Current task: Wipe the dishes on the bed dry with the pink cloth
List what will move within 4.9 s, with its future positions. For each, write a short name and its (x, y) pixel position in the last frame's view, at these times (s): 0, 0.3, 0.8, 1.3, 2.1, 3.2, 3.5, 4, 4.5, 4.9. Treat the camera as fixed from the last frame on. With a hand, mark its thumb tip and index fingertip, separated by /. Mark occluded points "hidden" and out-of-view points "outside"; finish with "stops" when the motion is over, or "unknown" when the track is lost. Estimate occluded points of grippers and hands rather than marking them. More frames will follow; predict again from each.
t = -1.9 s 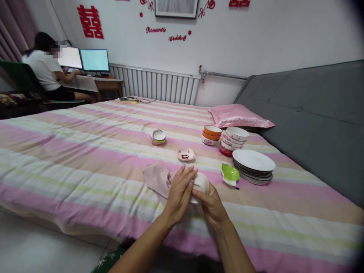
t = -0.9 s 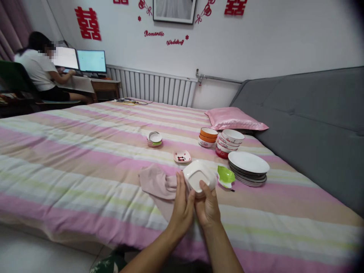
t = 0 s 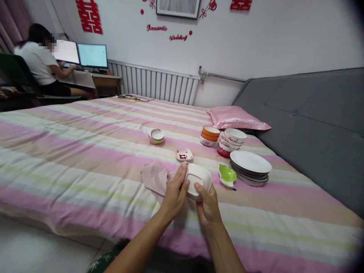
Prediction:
square white dish with red cartoon print: (197, 181) (206, 178) (208, 178) (206, 178) (202, 179) (202, 178) (201, 179) (195, 184) (190, 185) (193, 185)
pink cloth: (157, 179) (164, 181) (166, 183) (171, 183) (165, 182) (166, 183) (165, 182) (160, 182) (167, 182) (164, 183)
left hand: (189, 180)/(189, 164) (193, 186)/(194, 169) (198, 195)/(202, 177) (201, 199)/(210, 182) (195, 189)/(200, 171) (198, 194)/(206, 178) (197, 191)/(204, 175) (186, 177)/(188, 165) (169, 165)/(172, 159) (198, 191)/(199, 171)
right hand: (196, 183)/(200, 171) (204, 178)/(209, 168) (213, 176)/(211, 168) unknown

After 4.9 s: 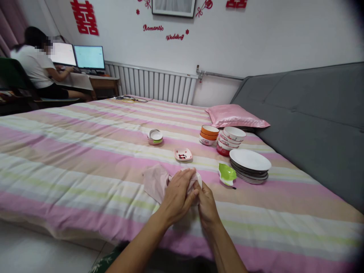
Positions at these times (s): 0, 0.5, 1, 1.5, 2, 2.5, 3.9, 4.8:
square white dish with red cartoon print: (192, 185) (194, 185) (192, 186) (192, 182) (189, 178) (181, 180) (194, 183) (193, 182)
pink cloth: (162, 184) (160, 182) (158, 182) (159, 182) (166, 190) (164, 189) (165, 189) (167, 192)
left hand: (196, 191)/(198, 171) (193, 191)/(197, 174) (187, 181)/(193, 172) (182, 175)/(186, 167) (181, 173)/(190, 176) (177, 170)/(185, 173) (192, 182)/(198, 176) (185, 177)/(191, 183)
right hand: (195, 180)/(188, 175) (198, 179)/(191, 171) (193, 182)/(189, 173) (193, 183)/(189, 174) (188, 186)/(187, 188) (180, 192)/(180, 186) (185, 196)/(205, 163) (201, 176)/(199, 169)

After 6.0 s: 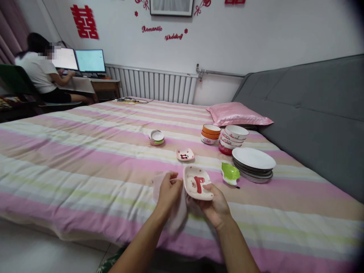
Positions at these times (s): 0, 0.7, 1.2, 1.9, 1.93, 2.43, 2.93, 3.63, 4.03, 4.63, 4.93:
square white dish with red cartoon print: (198, 183) (187, 186) (178, 181) (167, 175) (167, 175) (173, 178) (176, 179) (181, 187) (185, 193) stops
pink cloth: (174, 199) (175, 208) (177, 207) (208, 188) (205, 187) (181, 188) (189, 187) (191, 190) (191, 181) (194, 189) (194, 190)
right hand: (202, 186)/(197, 176) (195, 180)/(189, 178) (184, 191)/(185, 186) (217, 174)/(222, 173) (213, 174)/(218, 173) (184, 180)/(181, 173) (182, 185)/(188, 174) (195, 178)/(201, 167) (195, 178)/(193, 167) (192, 180)/(190, 174) (191, 179)/(187, 176)

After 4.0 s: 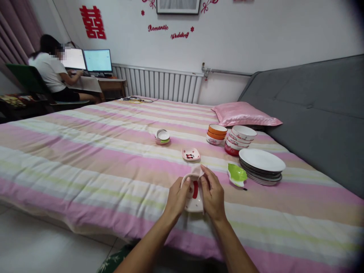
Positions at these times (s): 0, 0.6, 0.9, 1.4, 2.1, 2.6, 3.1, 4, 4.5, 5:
square white dish with red cartoon print: (193, 193) (193, 192) (191, 191) (187, 182) (200, 179) (191, 190) (185, 183) (184, 185) (183, 181) (180, 178)
pink cloth: (199, 180) (202, 189) (202, 190) (204, 192) (204, 203) (206, 205) (215, 191) (199, 184) (198, 183) (198, 181)
left hand: (189, 178)/(193, 183) (188, 176)/(192, 181) (185, 175)/(189, 181) (177, 172)/(182, 173) (189, 173)/(193, 176) (185, 174)/(190, 178) (176, 170)/(181, 172) (181, 171)/(187, 172) (176, 168)/(185, 170) (171, 165)/(178, 166)
right hand: (203, 178)/(201, 167) (200, 180)/(197, 174) (199, 179)/(195, 175) (195, 179)/(191, 181) (206, 174)/(200, 177) (201, 178)/(201, 180) (232, 173)/(230, 172) (185, 188)/(181, 175) (180, 194)/(174, 181) (183, 192)/(176, 186)

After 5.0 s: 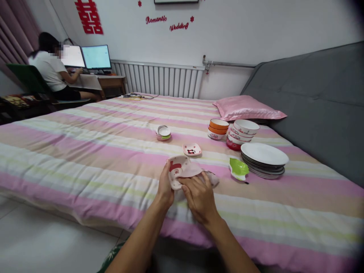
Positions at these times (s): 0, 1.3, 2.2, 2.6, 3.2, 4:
square white dish with red cartoon print: (180, 171) (179, 172) (191, 181) (191, 180) (192, 183) (188, 175)
pink cloth: (198, 174) (197, 175) (203, 185) (202, 180) (203, 185) (203, 184)
left hand: (171, 159)/(178, 160) (171, 161)/(176, 162) (183, 165)/(191, 167) (182, 163)/(190, 165) (186, 167)/(193, 170) (176, 165)/(184, 164)
right hand: (183, 186)/(176, 180) (180, 189)/(177, 176) (199, 174)/(201, 171) (200, 179)/(204, 172) (201, 170)/(206, 167) (193, 173)/(190, 175)

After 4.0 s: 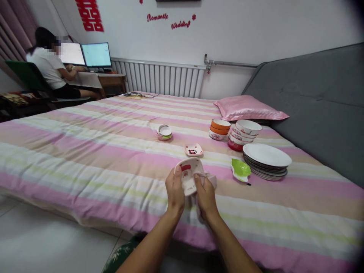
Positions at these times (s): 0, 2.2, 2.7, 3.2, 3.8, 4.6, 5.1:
square white dish with red cartoon print: (190, 176) (167, 169) (155, 168) (161, 170) (170, 172) (192, 184) (189, 183)
pink cloth: (206, 186) (221, 155) (197, 186) (205, 186) (200, 187) (213, 184) (209, 184)
left hand: (178, 166)/(187, 165) (156, 160)/(160, 159) (143, 160)/(147, 159) unknown
right hand: (196, 174)/(192, 176) (228, 141)/(226, 138) (198, 188)/(191, 190) (175, 188)/(179, 173) (194, 175)/(194, 172) (195, 176)/(193, 170) (192, 187)/(185, 186)

